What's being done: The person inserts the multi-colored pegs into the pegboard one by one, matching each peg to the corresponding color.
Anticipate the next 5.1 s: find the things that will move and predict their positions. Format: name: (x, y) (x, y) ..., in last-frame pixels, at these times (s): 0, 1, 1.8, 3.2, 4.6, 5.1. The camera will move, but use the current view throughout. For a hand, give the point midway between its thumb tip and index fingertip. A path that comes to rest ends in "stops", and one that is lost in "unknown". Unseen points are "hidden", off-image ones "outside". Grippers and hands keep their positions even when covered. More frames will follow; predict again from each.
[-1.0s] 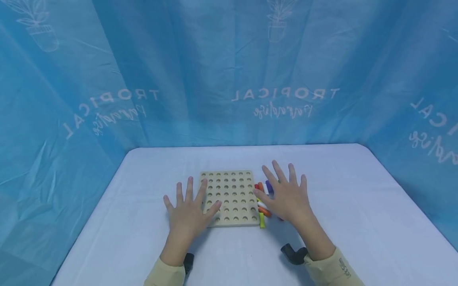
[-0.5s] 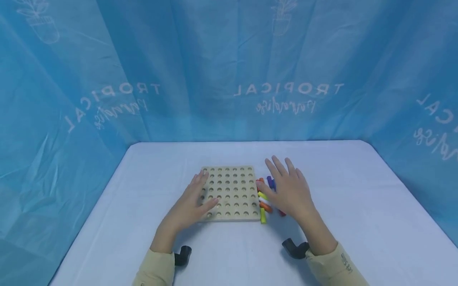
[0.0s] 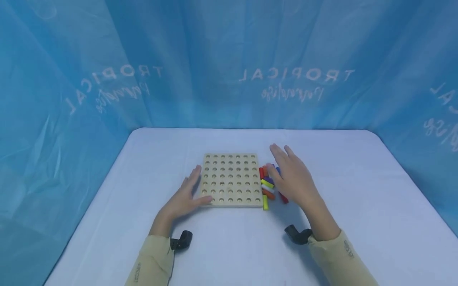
green peg: hidden (288, 167) (287, 165) (288, 155) (255, 140) (249, 141)
right hand: (270, 157) (290, 162) (287, 165) (288, 158) (255, 140) (249, 142)

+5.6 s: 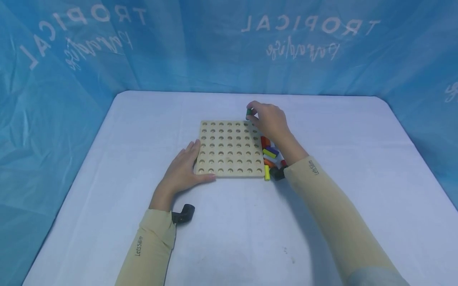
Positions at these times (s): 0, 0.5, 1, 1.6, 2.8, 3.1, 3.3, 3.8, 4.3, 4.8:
right hand: (249, 113) (247, 118) (247, 119) (246, 120) (255, 110) (267, 103) (275, 103) (285, 120) (289, 127) (289, 134)

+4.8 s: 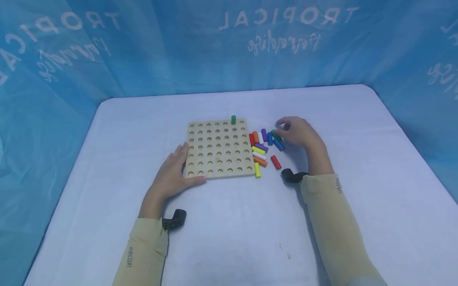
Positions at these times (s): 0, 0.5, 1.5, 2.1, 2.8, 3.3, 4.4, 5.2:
green peg: (276, 136) (276, 134) (278, 126) (273, 114) (263, 112) (251, 112) (243, 117) (242, 117)
right hand: (277, 129) (276, 132) (277, 128) (272, 115) (264, 110) (252, 110) (245, 117) (242, 117)

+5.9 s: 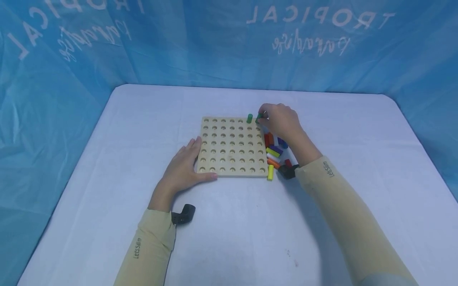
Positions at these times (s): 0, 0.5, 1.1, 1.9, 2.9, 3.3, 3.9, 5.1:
blue peg: (286, 140) (286, 140) (286, 140) (286, 140) (289, 137) (289, 138) (289, 134) (286, 124)
right hand: (261, 119) (264, 114) (285, 116) (289, 136) (289, 140) (288, 142) (289, 135) (287, 125)

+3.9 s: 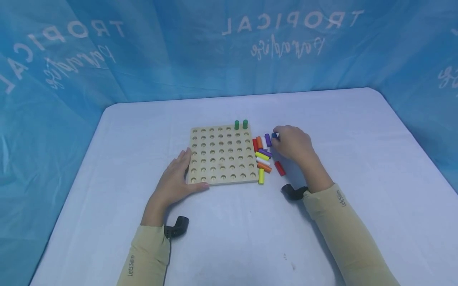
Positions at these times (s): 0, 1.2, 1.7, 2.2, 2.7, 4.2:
blue peg: (275, 136) (270, 127) (266, 124) (252, 124) (243, 126) (237, 131)
right hand: (275, 137) (271, 128) (266, 125) (252, 124) (242, 126) (238, 130)

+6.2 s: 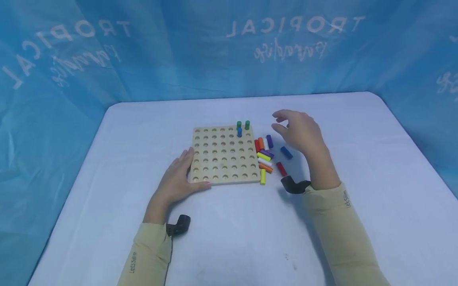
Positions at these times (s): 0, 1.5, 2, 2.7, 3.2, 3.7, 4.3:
blue peg: (286, 153) (286, 143) (285, 132) (272, 124) (258, 122) (250, 125) (249, 129)
right hand: (274, 123) (287, 146) (285, 136) (273, 126) (258, 123) (250, 126) (250, 129)

